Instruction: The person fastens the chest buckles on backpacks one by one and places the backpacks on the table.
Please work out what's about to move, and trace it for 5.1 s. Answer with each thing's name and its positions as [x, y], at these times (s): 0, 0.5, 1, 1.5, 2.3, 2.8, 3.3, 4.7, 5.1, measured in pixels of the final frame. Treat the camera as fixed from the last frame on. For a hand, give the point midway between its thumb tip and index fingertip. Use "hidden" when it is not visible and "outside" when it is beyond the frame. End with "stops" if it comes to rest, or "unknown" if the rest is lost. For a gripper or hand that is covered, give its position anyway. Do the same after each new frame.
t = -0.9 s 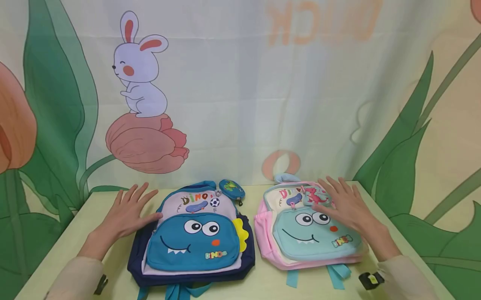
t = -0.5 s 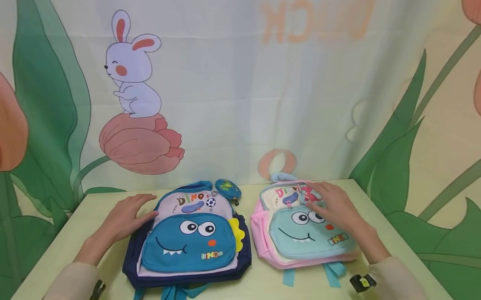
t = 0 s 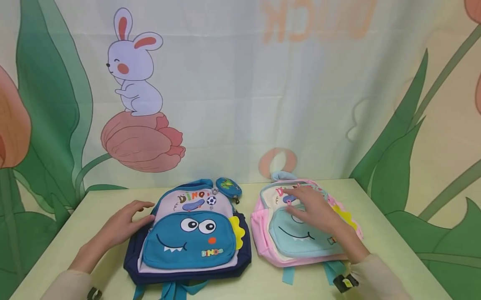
navy blue dinosaur backpack: [189, 233] [189, 233] [189, 233] [189, 233] [189, 232] [188, 232] [187, 226] [185, 218] [188, 216]
left hand: [161, 205] [158, 207] [156, 211] [155, 214] [157, 215] [157, 211] [153, 196] [150, 176] [154, 185]
right hand: [281, 196] [265, 201] [250, 208] [238, 214] [229, 224] [225, 228] [224, 231] [205, 237] [211, 231]

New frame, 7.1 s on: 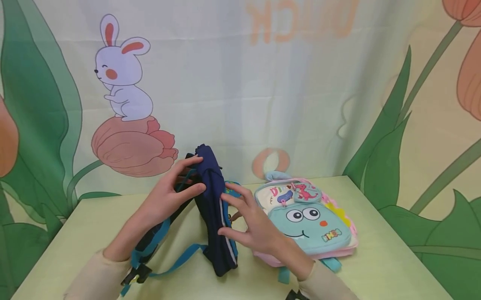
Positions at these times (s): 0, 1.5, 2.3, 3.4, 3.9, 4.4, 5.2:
navy blue dinosaur backpack: [214, 211] [229, 208] [232, 207] [233, 208] [227, 212] [217, 218] [204, 225]
left hand: [207, 170] [237, 185] [233, 196] [212, 211] [205, 212] [205, 219] [211, 241]
right hand: [222, 209] [252, 194] [261, 193] [269, 194] [265, 200] [259, 205] [251, 211]

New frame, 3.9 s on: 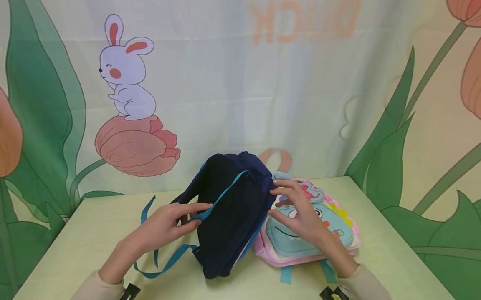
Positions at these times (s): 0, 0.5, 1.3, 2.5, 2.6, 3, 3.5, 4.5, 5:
navy blue dinosaur backpack: [229, 212] [220, 217] [207, 224] [192, 232] stops
left hand: [207, 211] [208, 218] [213, 240] [202, 258] [202, 258] [205, 250] [189, 221] [168, 222] [165, 227]
right hand: [268, 199] [261, 205] [253, 211] [240, 241] [239, 242] [238, 240] [236, 234] [213, 232] [194, 234]

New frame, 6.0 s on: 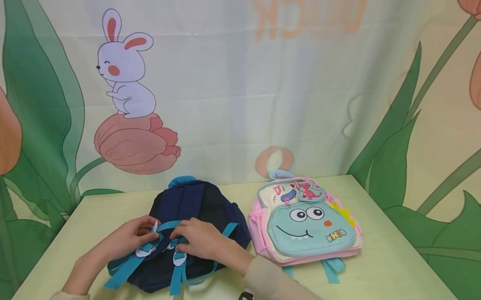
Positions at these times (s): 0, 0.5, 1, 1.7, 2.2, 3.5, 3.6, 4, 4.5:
left hand: [168, 225] [170, 224] [172, 226] [177, 227] [180, 226] [175, 219] [178, 220] [186, 223] [189, 224]
right hand: [179, 236] [181, 240] [190, 240] [195, 232] [199, 230] [205, 214] [204, 215] [202, 216] [199, 220]

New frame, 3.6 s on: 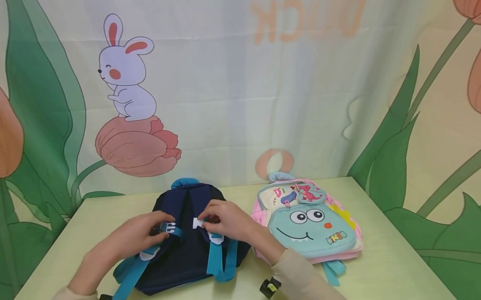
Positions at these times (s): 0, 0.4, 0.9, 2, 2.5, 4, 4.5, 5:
left hand: [178, 222] [187, 225] [190, 226] [194, 230] [196, 230] [237, 229] [252, 229] [265, 231]
right hand: [204, 217] [202, 218] [199, 222] [198, 228] [198, 228] [252, 210] [270, 208] [285, 207]

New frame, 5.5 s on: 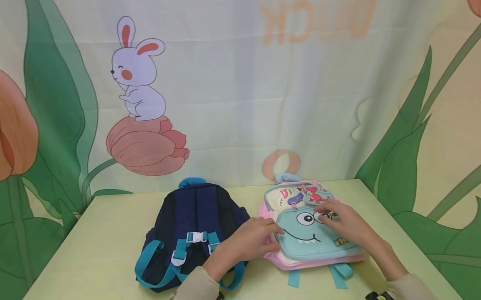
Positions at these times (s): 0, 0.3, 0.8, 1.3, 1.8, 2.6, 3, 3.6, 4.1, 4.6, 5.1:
pink and mint dinosaur backpack: [313, 225] [313, 225] [313, 225] [313, 225] [313, 225] [314, 225] [315, 223] [319, 220] [320, 217] [321, 215] [320, 213]
left hand: [279, 234] [280, 237] [282, 246] [282, 246] [282, 245] [284, 243] [289, 241] [292, 241] [293, 239] [296, 240] [299, 241]
right hand: [310, 209] [321, 210] [331, 213] [332, 217] [332, 218] [336, 214] [339, 209] [343, 204] [350, 201] [348, 193] [341, 187]

